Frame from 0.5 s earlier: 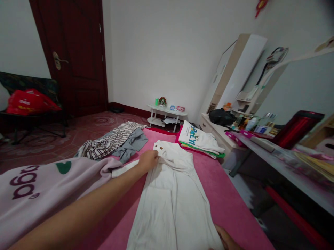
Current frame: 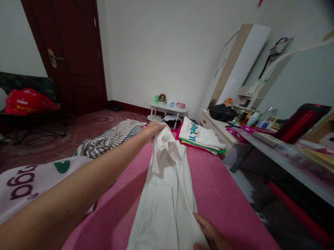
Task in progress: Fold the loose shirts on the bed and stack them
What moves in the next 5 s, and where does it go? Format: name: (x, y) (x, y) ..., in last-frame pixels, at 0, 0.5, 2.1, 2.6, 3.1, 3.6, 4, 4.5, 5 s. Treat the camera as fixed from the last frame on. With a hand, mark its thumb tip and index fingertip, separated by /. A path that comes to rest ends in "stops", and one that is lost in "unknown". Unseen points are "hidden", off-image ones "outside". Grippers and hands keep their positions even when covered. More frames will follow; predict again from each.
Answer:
white long-sleeved shirt: (167, 191) (165, 187) (164, 191) (162, 193) (164, 186) (163, 198) (164, 205) (163, 201) (163, 198)
left hand: (168, 125)/(166, 130) (139, 148)/(136, 153) unknown

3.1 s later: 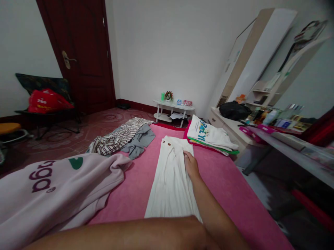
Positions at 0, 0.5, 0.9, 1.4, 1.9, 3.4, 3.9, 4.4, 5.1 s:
white long-sleeved shirt: (173, 187) (171, 199) (174, 206) (173, 203) (173, 199) (179, 178) (179, 179) (177, 177) (180, 179)
left hand: (208, 247)/outside (173, 171)/(178, 161) (173, 172)/(176, 164) (172, 172)/(176, 165) (169, 168)/(175, 167) (175, 159)/(171, 155) (171, 168)/(172, 154) (184, 185)/(186, 167) (181, 176)/(183, 163)
right hand: (186, 155)/(182, 150) (183, 159)/(178, 156) (191, 184)/(182, 169) outside (194, 204)/(192, 199) (193, 160)/(192, 159) (192, 164)/(196, 156) (175, 169)/(176, 160) (177, 155)/(175, 151)

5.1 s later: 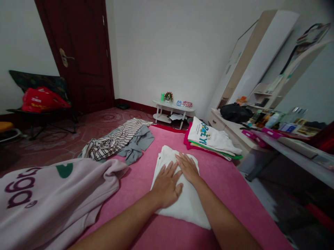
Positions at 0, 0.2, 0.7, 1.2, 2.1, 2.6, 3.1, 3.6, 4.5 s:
white long-sleeved shirt: (181, 187) (180, 186) (177, 188) (192, 127) (184, 181) (182, 175) (209, 126) (209, 131) (204, 131)
left hand: (182, 185)/(184, 170) (182, 183)/(180, 168) (166, 168)/(162, 155) (176, 139)/(169, 121) (173, 191)/(176, 179) (188, 216)/(194, 215) (180, 189)/(183, 196) (179, 192)/(183, 197) (178, 196)/(183, 199)
right hand: (178, 160)/(175, 155) (177, 158)/(177, 151) (182, 159)/(188, 154) (207, 136)/(208, 134) (188, 163)/(193, 161) (177, 180)/(180, 159) (214, 129)/(210, 118) (200, 139)/(203, 125) (198, 122)/(198, 116)

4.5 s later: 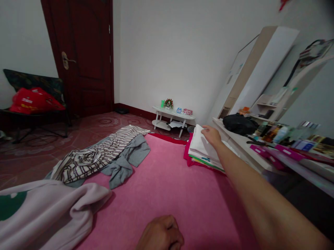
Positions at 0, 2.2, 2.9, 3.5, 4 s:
white long-sleeved shirt: (209, 146) (217, 156) stops
black-and-white striped shirt: (99, 153) (110, 143) (152, 198) (150, 199) hidden
gray shirt: (128, 160) (128, 160) (105, 170) (101, 172) (104, 176)
left hand: (176, 243)/(183, 249) (98, 146)/(92, 148) (161, 222)/(153, 233) (159, 216)/(158, 225) (154, 209)/(157, 192)
right hand: (201, 134)/(201, 127) (171, 204)/(171, 192) (174, 202)/(174, 191) (160, 229)/(160, 227) unknown

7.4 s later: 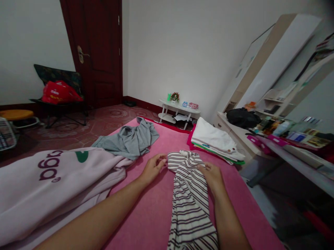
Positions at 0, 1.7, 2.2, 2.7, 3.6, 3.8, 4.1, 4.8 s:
black-and-white striped shirt: (190, 194) (182, 192) (200, 183) (192, 187) (193, 172) (186, 171) (172, 170) (171, 174)
left hand: (167, 160)/(168, 157) (168, 167)/(181, 164) (172, 158)/(173, 160) (176, 157)/(171, 133) unknown

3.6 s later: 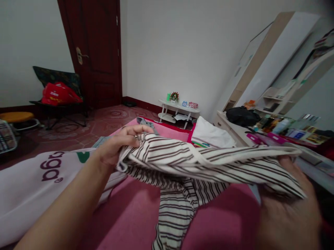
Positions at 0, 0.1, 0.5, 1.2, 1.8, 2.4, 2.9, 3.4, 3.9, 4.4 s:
black-and-white striped shirt: (193, 170) (187, 170) (173, 169) (172, 174) (172, 174) (172, 174) (172, 174) (172, 174) (171, 174) (172, 191)

